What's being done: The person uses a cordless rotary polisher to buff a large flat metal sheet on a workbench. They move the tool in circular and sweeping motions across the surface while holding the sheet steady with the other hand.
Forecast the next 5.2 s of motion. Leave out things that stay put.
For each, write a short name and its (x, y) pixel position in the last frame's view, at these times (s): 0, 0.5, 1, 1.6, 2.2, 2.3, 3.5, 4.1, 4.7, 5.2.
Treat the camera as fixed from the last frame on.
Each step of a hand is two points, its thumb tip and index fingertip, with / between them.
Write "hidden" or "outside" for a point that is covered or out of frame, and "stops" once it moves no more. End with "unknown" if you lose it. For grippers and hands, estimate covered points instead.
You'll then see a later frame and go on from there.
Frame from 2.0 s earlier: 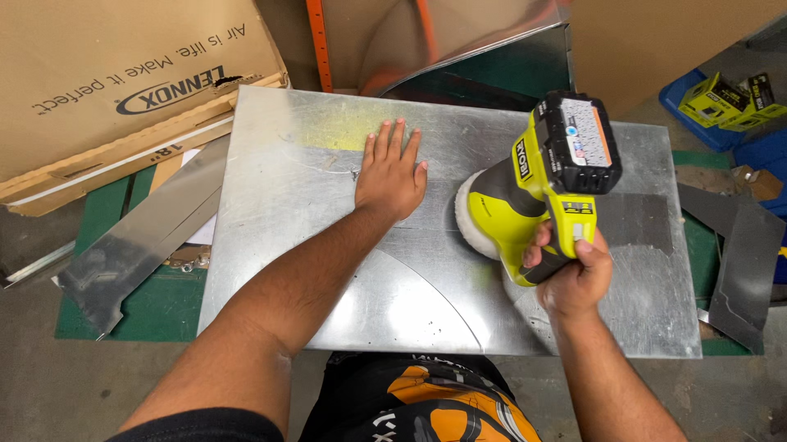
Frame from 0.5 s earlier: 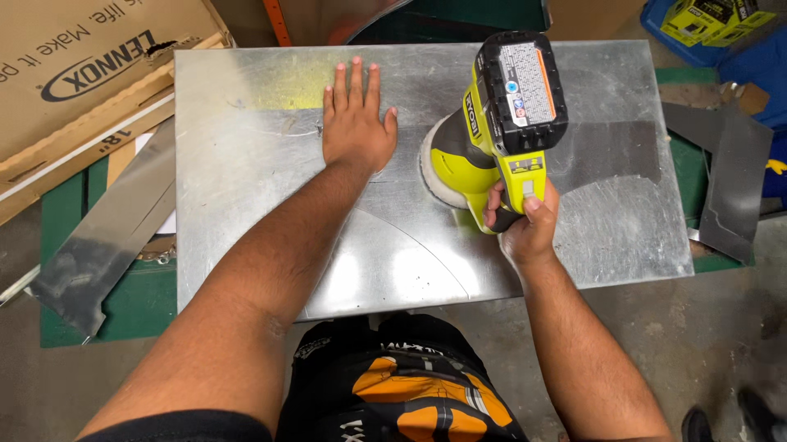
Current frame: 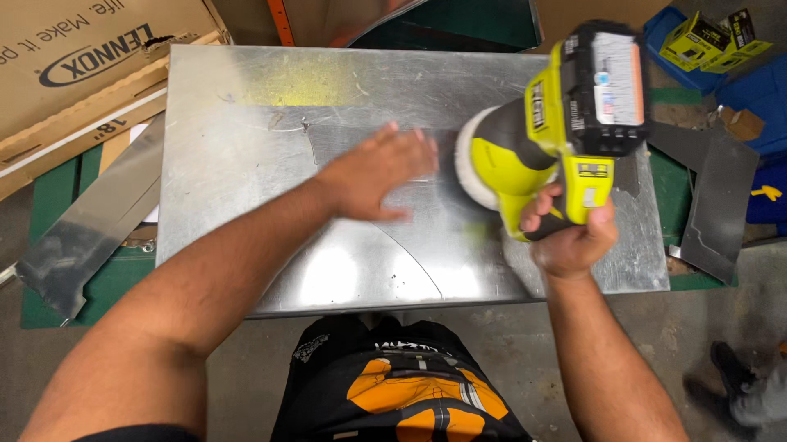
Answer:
lime-green Ryobi cordless polisher: (556, 138) (628, 158) (639, 163) (587, 153) (493, 122) (481, 120) (472, 126) (473, 128) (478, 126) (479, 137)
left hand: (413, 196)/(430, 146) (415, 265)/(451, 211) (422, 255)/(452, 193) (412, 125)/(396, 83) (394, 120)/(391, 83) (392, 118)/(387, 79) (389, 119)/(386, 84) (388, 120)/(386, 88) (387, 122)/(380, 89) (386, 123)/(379, 88)
right hand: (598, 207)/(550, 191) (656, 238)/(612, 214) (675, 240)/(622, 217) (624, 209)/(580, 202) (516, 170)/(498, 170) (504, 166)/(486, 168) (493, 187)/(478, 161) (503, 172)/(480, 176) (508, 166)/(484, 181) (468, 186)/(484, 192)

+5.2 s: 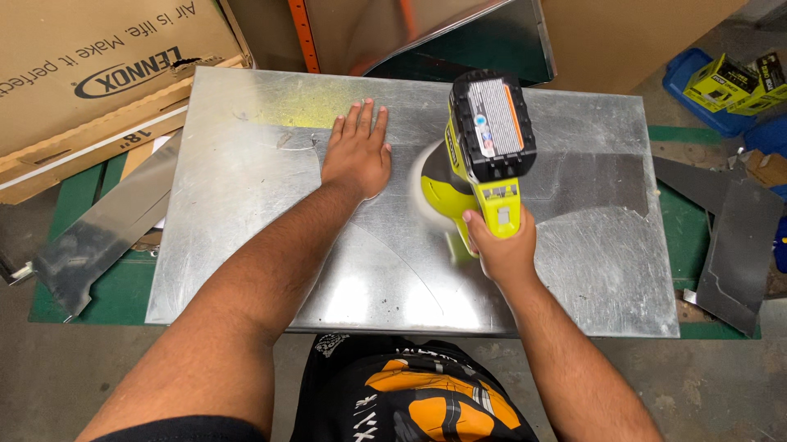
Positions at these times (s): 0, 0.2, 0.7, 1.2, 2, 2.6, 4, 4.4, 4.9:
lime-green Ryobi cordless polisher: (477, 163) (467, 133) (467, 137) (462, 167) (471, 140) (482, 170) (475, 168) (461, 119) (468, 193)
right hand: (463, 211)/(480, 217) (456, 179)/(472, 188) (457, 184)/(472, 191) (446, 221)/(467, 228) (456, 185)/(471, 194) (462, 219)/(481, 226) (455, 220)/(477, 227) (445, 164)/(461, 172) (449, 248)/(467, 254)

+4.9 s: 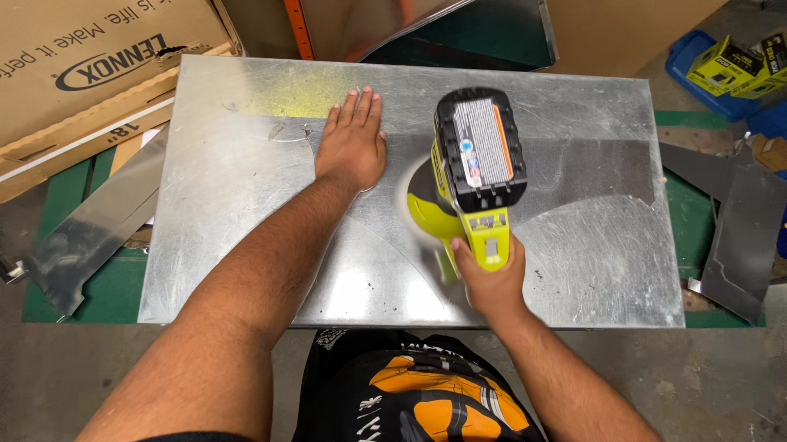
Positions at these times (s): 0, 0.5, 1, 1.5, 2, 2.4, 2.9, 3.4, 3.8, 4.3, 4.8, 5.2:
lime-green Ryobi cordless polisher: (467, 184) (479, 252) (490, 193) (473, 229) (501, 287) (525, 224) (476, 203) (507, 238) (533, 184) (500, 155) (490, 209) (551, 203)
left hand: (382, 131)/(377, 100) (380, 132)/(375, 98) (381, 133)/(376, 95) (381, 132)/(375, 121) (375, 128)/(369, 132) (376, 129)/(368, 132) (381, 128)/(377, 100) (379, 129)/(375, 91) stops
right hand: (449, 241)/(468, 248) (475, 320)/(492, 334) (487, 263)/(500, 272) (478, 301)/(502, 313) (507, 367)/(532, 375) (517, 277)/(525, 297) (476, 268)/(491, 279) (503, 309)/(525, 326) (520, 244)/(534, 259) (492, 219)/(509, 235) (492, 278)/(503, 284) (547, 271)/(549, 280)

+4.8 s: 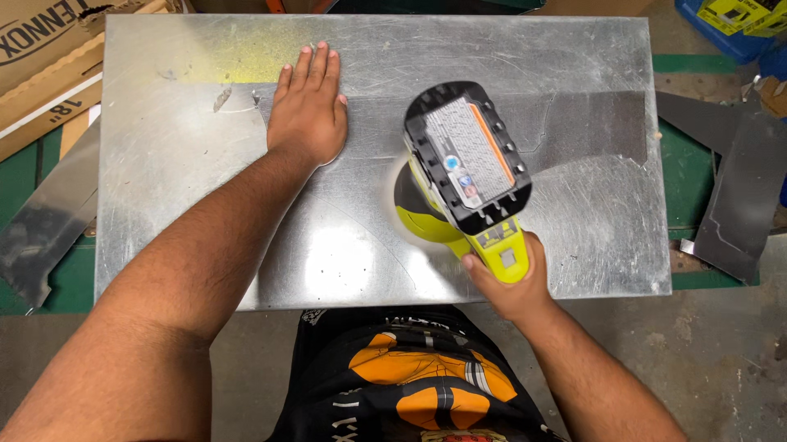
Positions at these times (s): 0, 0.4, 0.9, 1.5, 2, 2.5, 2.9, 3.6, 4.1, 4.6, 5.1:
lime-green Ryobi cordless polisher: (462, 182) (528, 173) (521, 100) (446, 198) (486, 264) (522, 145) (498, 84) (471, 173) (580, 117) (522, 83) (510, 140)
right hand: (465, 257)/(478, 263) (522, 249)/(526, 257) (513, 162)/(525, 176) (446, 270)/(459, 277) (483, 338)/(505, 350) (505, 209)/(516, 227) (484, 139)/(499, 153) (464, 245)/(484, 264) (565, 168)/(575, 182) (512, 135)/(525, 143) (500, 208)/(522, 225)

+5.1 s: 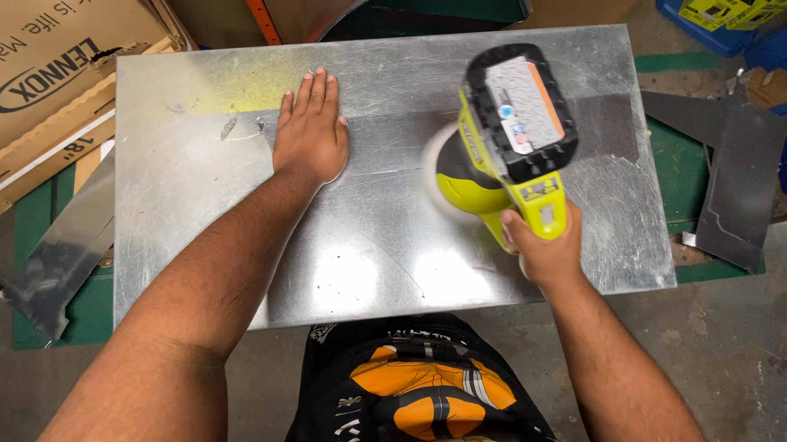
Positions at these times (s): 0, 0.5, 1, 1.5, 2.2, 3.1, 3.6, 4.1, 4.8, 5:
lime-green Ryobi cordless polisher: (504, 147) (582, 106) (505, 89) (510, 146) (588, 84) (502, 143) (592, 116) (556, 94) (584, 141) (615, 121)
right hand: (499, 212)/(523, 228) (570, 153)/(591, 171) (498, 133)/(509, 148) (505, 212)/(523, 227) (578, 119)/(583, 135) (496, 207)/(514, 221) (583, 161)/(594, 174) (547, 134)/(560, 148) (569, 190)/(586, 204) (600, 166)/(609, 183)

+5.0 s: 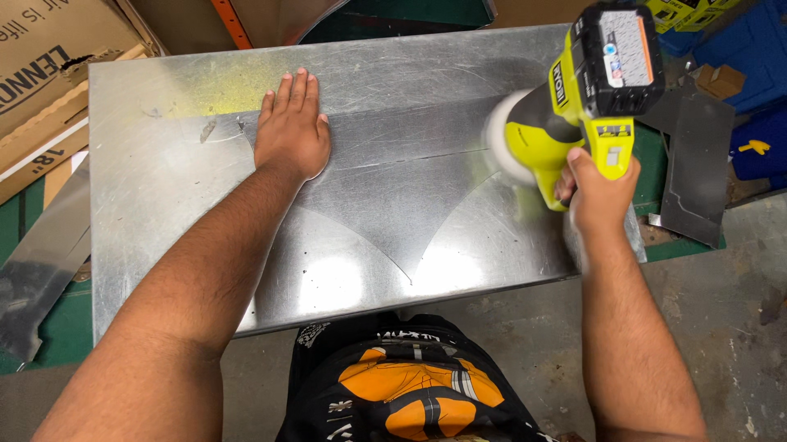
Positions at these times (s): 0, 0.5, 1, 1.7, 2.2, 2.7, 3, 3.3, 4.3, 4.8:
lime-green Ryobi cordless polisher: (578, 108) (552, 73) (515, 103) (598, 79) (527, 78) (528, 119) (568, 111) (571, 82) (523, 118) (570, 105)
right hand: (568, 151)/(577, 166) (549, 109)/(558, 123) (514, 154)/(527, 170) (585, 121)/(600, 126) (525, 122)/(537, 132) (527, 166)/(539, 171) (562, 152)/(572, 162) (566, 123)/(577, 130) (523, 164)/(534, 170) (564, 143)/(574, 151)

